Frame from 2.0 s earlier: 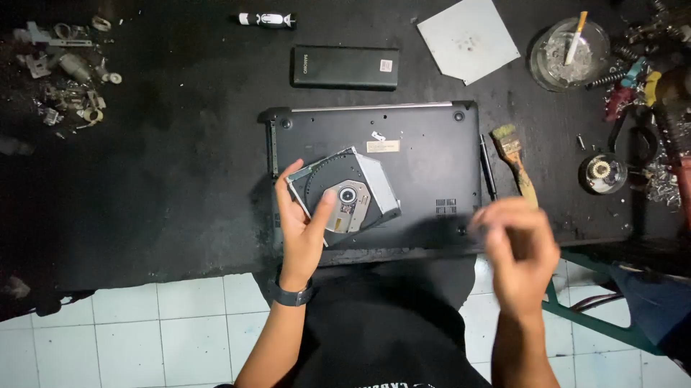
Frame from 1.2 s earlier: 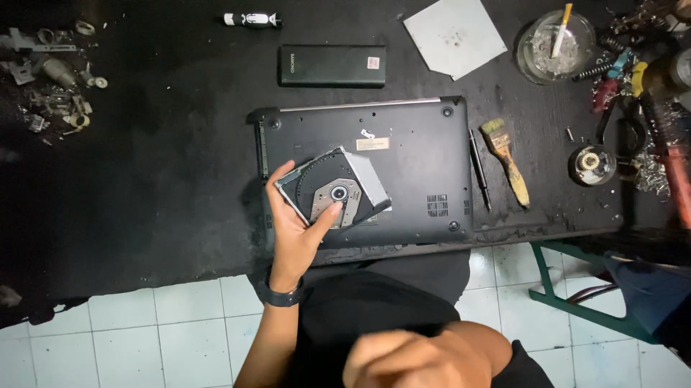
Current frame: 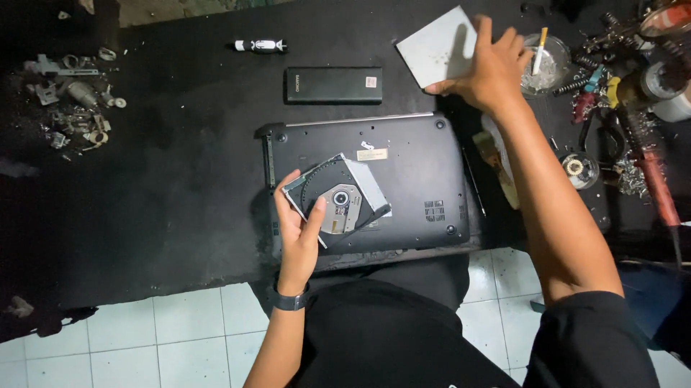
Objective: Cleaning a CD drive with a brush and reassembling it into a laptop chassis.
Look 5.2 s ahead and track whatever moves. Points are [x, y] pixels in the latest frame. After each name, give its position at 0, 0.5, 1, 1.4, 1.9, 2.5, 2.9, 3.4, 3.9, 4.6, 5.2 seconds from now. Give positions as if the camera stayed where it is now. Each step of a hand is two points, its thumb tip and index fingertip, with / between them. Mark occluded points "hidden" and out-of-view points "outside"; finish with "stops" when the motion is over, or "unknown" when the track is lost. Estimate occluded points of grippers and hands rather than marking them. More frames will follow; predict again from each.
slim CD drive: [336, 198] [341, 201] [344, 203] [342, 199] [318, 198] [326, 196] [343, 208] [365, 224] [374, 227] [375, 228] [365, 242]
gray metal drive cover: [441, 47] [486, 35] [522, 100] [536, 133] [393, 187] [341, 194] [341, 195] [380, 224] [390, 225] [395, 224] [391, 230]
left hand: [320, 201]/[299, 173] [330, 203]/[312, 182] [325, 199]/[304, 172] [323, 199]/[304, 172] [293, 196]/[283, 170] [291, 197]/[279, 171] [289, 200]/[279, 174] [330, 225]/[331, 209] [335, 234]/[334, 227] [345, 260]/[352, 232] [388, 289]/[368, 202]
right hand: [427, 90]/[476, 23] [531, 22]/[533, 21] [500, 156]/[513, 122] [506, 185]/[512, 154] [390, 212]/[392, 207] [361, 218]/[365, 211] [384, 214]/[394, 202] [400, 243]/[417, 224] [423, 243]/[426, 235] [425, 223]/[445, 204] [386, 272]/[384, 207]

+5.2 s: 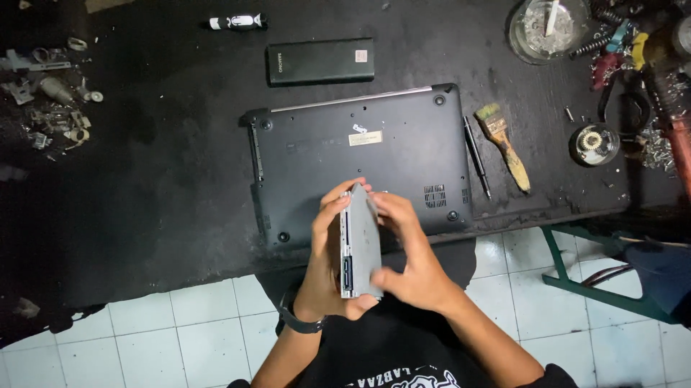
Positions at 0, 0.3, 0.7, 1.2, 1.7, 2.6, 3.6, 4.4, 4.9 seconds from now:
slim CD drive: [349, 244] [344, 241] [352, 252] [363, 259] [365, 257] [362, 257] hidden [359, 208] [348, 227]
gray metal drive cover: [365, 241] [360, 239] [364, 249] [369, 255] [374, 252] [370, 253] [341, 219] [362, 215] [352, 234]
left hand: [370, 299]/[346, 202] [370, 295]/[342, 200] [373, 322]/[353, 209] [382, 336]/[366, 219] [382, 330]/[364, 214] [365, 332]/[358, 238] [283, 216]/[324, 163] [287, 204]/[313, 193] [294, 205]/[316, 205]
right hand: [374, 273]/[373, 200] [362, 301]/[361, 211] [371, 305]/[365, 209] [371, 310]/[371, 218] [375, 311]/[377, 222] [365, 316]/[375, 225] [357, 240]/[363, 192] [379, 243]/[438, 207] [378, 249]/[385, 237]

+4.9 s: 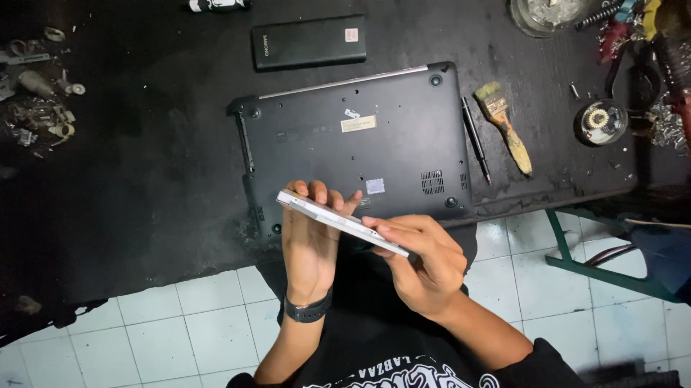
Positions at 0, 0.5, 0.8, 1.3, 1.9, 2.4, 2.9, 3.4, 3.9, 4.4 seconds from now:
slim CD drive: [339, 220] [372, 204] [385, 218] [376, 225] [392, 232] [388, 224] [364, 200] [377, 229] [388, 233] [408, 229]
gray metal drive cover: [343, 226] [374, 211] [388, 223] [379, 228] [396, 236] [393, 231] [367, 198] [376, 224] [386, 224] [405, 216]
left hand: [283, 198]/[306, 197] [338, 234]/[339, 210] [348, 248]/[354, 231] [379, 275]/[362, 230] [396, 274]/[383, 233] [379, 277]/[380, 222] [335, 229]/[336, 207] [330, 204]/[336, 169] [328, 204]/[349, 181] [351, 269]/[354, 211]
right hand: [370, 242]/[377, 230] [422, 193]/[413, 179] [405, 208]/[425, 192] [400, 208]/[401, 180] [388, 210]/[387, 184] [389, 206]/[392, 180] [414, 196]/[403, 174] [406, 269]/[427, 224] [411, 257]/[434, 220] [442, 242]/[462, 224]

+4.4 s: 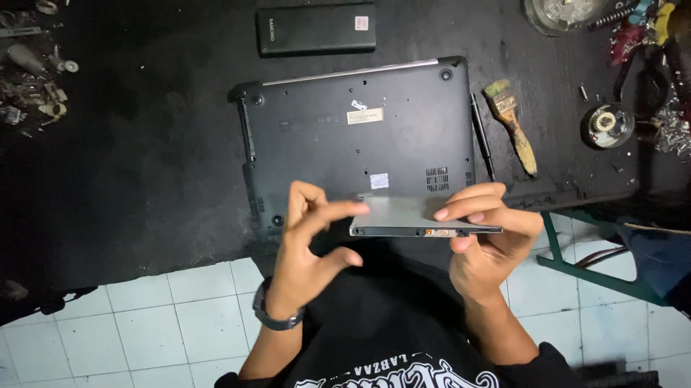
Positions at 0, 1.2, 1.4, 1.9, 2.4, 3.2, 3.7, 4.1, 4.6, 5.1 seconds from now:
slim CD drive: [419, 226] [344, 212] [349, 217] [355, 214] hidden hidden hidden hidden hidden hidden
gray metal drive cover: [416, 213] [345, 217] [350, 224] [357, 221] [347, 198] [341, 193] [340, 205] [332, 196] [329, 178] [329, 178]
black precision screwdriver: [483, 136] [483, 136] [483, 136] [483, 136] [483, 136] [483, 136] [483, 136] [483, 136] [483, 136] [530, 146]
left hand: [359, 265]/[362, 205] [315, 226]/[314, 194] [327, 227]/[318, 194] [327, 227]/[328, 194] [311, 205]/[306, 168] [308, 204]/[295, 165] [303, 223]/[289, 194] [303, 224]/[284, 214] [304, 227]/[309, 230] [301, 225]/[308, 230]
right hand: [455, 241]/[474, 223] [414, 232]/[406, 198] [407, 227]/[392, 227] [408, 216]/[405, 232] [435, 197]/[400, 194] [411, 204]/[382, 212] [390, 225]/[387, 199] [394, 214]/[394, 197] [485, 156]/[504, 159] [545, 160]/[538, 154]

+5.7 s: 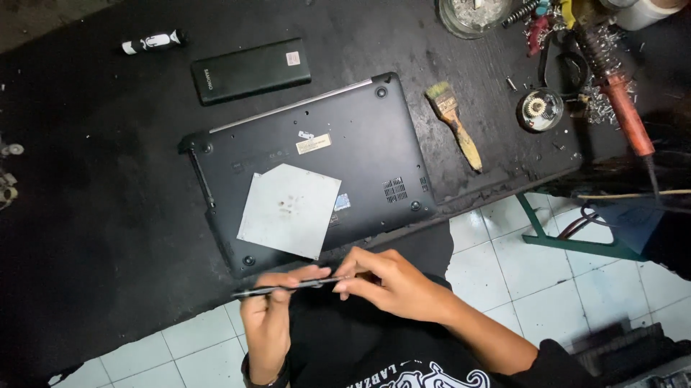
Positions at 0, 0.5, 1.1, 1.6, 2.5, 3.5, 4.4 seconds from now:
black precision screwdriver: [287, 287] [284, 280] [231, 258] [232, 256] [284, 249] [273, 253] [420, 108]
small screwdriver bit: [342, 278] [334, 273] [346, 83] [340, 74] stops
small screwdriver bit: hidden hidden hidden hidden [335, 240] [320, 254] [358, 102]
left hand: [282, 288]/[302, 285] [267, 283]/[283, 279] [220, 260]/[239, 252] [220, 258]/[241, 250] [263, 255]/[281, 249] [257, 255]/[281, 246] unknown
right hand: [340, 288]/[342, 284] [339, 271]/[343, 277] [359, 93]/[363, 69] [385, 79]/[388, 81] [345, 241]/[351, 238] [321, 256]/[325, 252] [401, 101]/[386, 98]

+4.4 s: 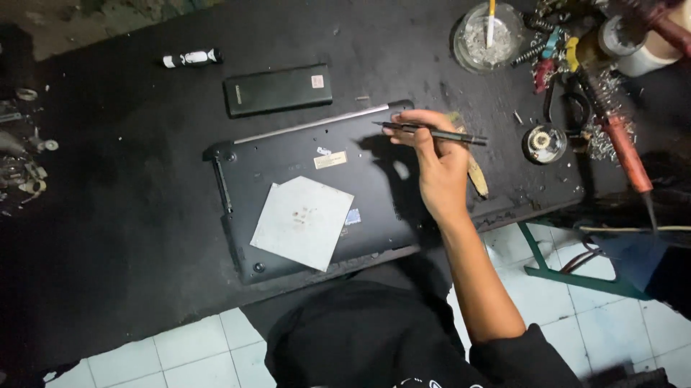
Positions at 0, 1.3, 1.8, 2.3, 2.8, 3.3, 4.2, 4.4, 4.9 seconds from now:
black precision screwdriver: [434, 133] [410, 130] [404, 137] [396, 137] [410, 168] [433, 257] [440, 277] [430, 287] [413, 278]
small screwdriver bit: [378, 123] [369, 136] [371, 144] [365, 146] [353, 185] [353, 259] [348, 267] [345, 265] [341, 257]
right hand: [418, 125]/[404, 122] [400, 131]/[446, 107] [388, 142]/[426, 115] [381, 144]/[413, 117] [403, 168]/[457, 148] [406, 270]/[451, 234] [402, 287]/[382, 264] [396, 301]/[392, 264] [380, 272]/[370, 253]

